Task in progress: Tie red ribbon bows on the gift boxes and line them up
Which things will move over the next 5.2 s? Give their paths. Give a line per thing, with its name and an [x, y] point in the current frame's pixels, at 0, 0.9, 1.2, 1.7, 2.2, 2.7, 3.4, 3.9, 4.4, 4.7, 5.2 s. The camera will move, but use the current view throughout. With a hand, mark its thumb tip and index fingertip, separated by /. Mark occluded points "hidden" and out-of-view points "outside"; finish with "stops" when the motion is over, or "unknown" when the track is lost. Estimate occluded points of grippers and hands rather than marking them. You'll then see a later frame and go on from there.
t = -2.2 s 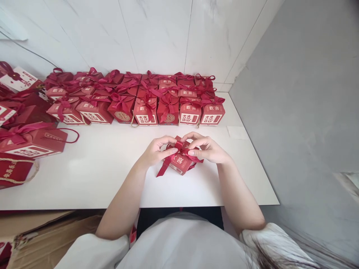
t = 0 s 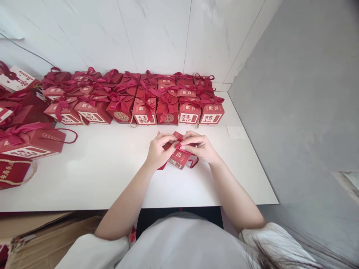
left hand: [179, 143]/[179, 142] [177, 143]/[180, 147] [176, 143]/[180, 142] [179, 146]/[180, 141] [175, 145]/[179, 140] [177, 145]/[179, 142] [173, 146]/[170, 141] [166, 141]/[173, 146] [163, 143]/[167, 146] [168, 145]/[175, 147] [175, 142]/[176, 142]
right hand: [182, 148]/[180, 145] [179, 147]/[183, 147] [179, 151]/[178, 151] [184, 141]/[184, 140] [181, 150]/[184, 149] [181, 148]/[183, 147] [184, 152]/[183, 152] [190, 141]/[187, 143] [185, 143]/[185, 142] stops

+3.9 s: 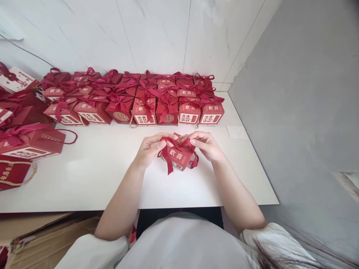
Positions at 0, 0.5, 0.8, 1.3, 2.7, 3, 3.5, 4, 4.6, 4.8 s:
left hand: [166, 142]/[173, 147] [163, 144]/[166, 147] [167, 146]/[175, 148] [175, 142]/[176, 142] [170, 151]/[167, 158] [171, 147]/[171, 146] [173, 148]/[173, 149] [176, 147]/[176, 144] [178, 145]/[178, 137] [178, 145]/[174, 138]
right hand: [190, 141]/[187, 143] [185, 144]/[185, 143] [184, 141]/[184, 141] [185, 141]/[184, 141] [188, 144]/[186, 149] [191, 140]/[186, 144] [192, 139]/[187, 144] [187, 140]/[185, 142] [184, 143]/[182, 143] [182, 145]/[189, 141]

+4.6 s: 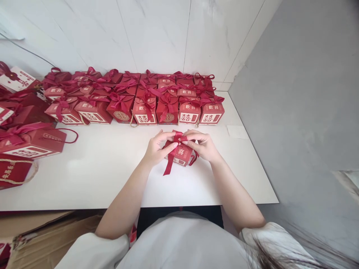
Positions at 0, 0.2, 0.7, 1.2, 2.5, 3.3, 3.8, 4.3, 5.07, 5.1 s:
left hand: [177, 144]/[178, 136] [178, 144]/[174, 137] [180, 142]/[180, 136] [180, 144]/[181, 143] [179, 142]/[179, 147] [181, 145]/[181, 144] [182, 146]/[180, 146] [181, 144]/[179, 150] stops
right hand: [184, 142]/[182, 142] [182, 144]/[189, 140] [185, 144]/[185, 138] [183, 143]/[186, 142] [182, 147]/[184, 143] [184, 142]/[183, 137] [183, 142]/[182, 143] [184, 143]/[182, 136] [198, 137]/[212, 136] [198, 137]/[210, 137]

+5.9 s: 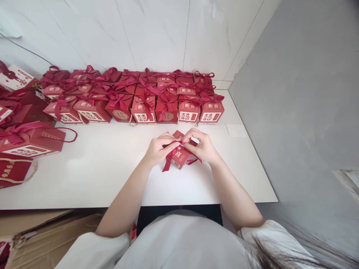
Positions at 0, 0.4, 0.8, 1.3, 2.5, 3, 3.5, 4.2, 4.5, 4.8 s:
left hand: [179, 144]/[182, 148] [177, 143]/[181, 147] [178, 143]/[180, 148] [178, 144]/[181, 148] [176, 147]/[182, 146] [176, 146]/[181, 148] [176, 146]/[178, 145] [177, 149]/[171, 147] [176, 146]/[174, 145] [173, 146]/[169, 149]
right hand: [183, 143]/[184, 143] [182, 147]/[184, 147] [178, 152]/[184, 149] [180, 148]/[184, 145] [185, 150]/[184, 151] [182, 142]/[180, 144] [181, 146]/[180, 147] [182, 144]/[181, 148] [182, 144]/[181, 148] [184, 144]/[186, 147]

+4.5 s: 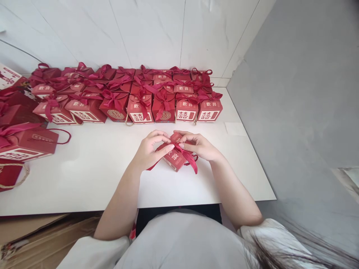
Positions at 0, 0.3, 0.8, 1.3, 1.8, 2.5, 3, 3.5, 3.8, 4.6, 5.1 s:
left hand: [173, 146]/[172, 146] [171, 146]/[167, 150] [166, 148]/[163, 154] [166, 150]/[161, 157] [162, 141]/[157, 147] [173, 149]/[175, 138] [168, 144]/[171, 144] [175, 144]/[176, 144] [177, 145]/[177, 144] stops
right hand: [180, 145]/[179, 149] [182, 144]/[184, 148] [189, 142]/[181, 144] [193, 141]/[188, 145] [201, 125]/[196, 128] [182, 147]/[180, 147] [191, 150]/[189, 154] [186, 161]/[186, 166] [196, 161]/[193, 168] [193, 150]/[194, 151] [197, 161]/[196, 164]

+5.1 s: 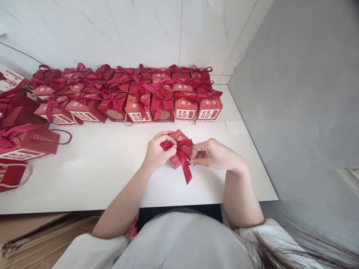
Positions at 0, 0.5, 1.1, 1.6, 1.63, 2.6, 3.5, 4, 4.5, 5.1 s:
left hand: [175, 147]/[176, 146] [179, 146]/[176, 146] [163, 147]/[162, 137] [167, 141]/[162, 149] [168, 141]/[161, 149] [169, 141]/[163, 144] [175, 147]/[176, 145] [180, 146]/[176, 146] [174, 144]/[171, 139] [172, 144]/[171, 133]
right hand: [195, 161]/[194, 164] [193, 162]/[191, 164] [190, 137]/[188, 136] [186, 138]/[184, 144] [187, 137]/[185, 145] [189, 136]/[188, 137] [191, 157]/[180, 156] [198, 158]/[186, 160] [205, 154]/[199, 152] [179, 139]/[178, 132]

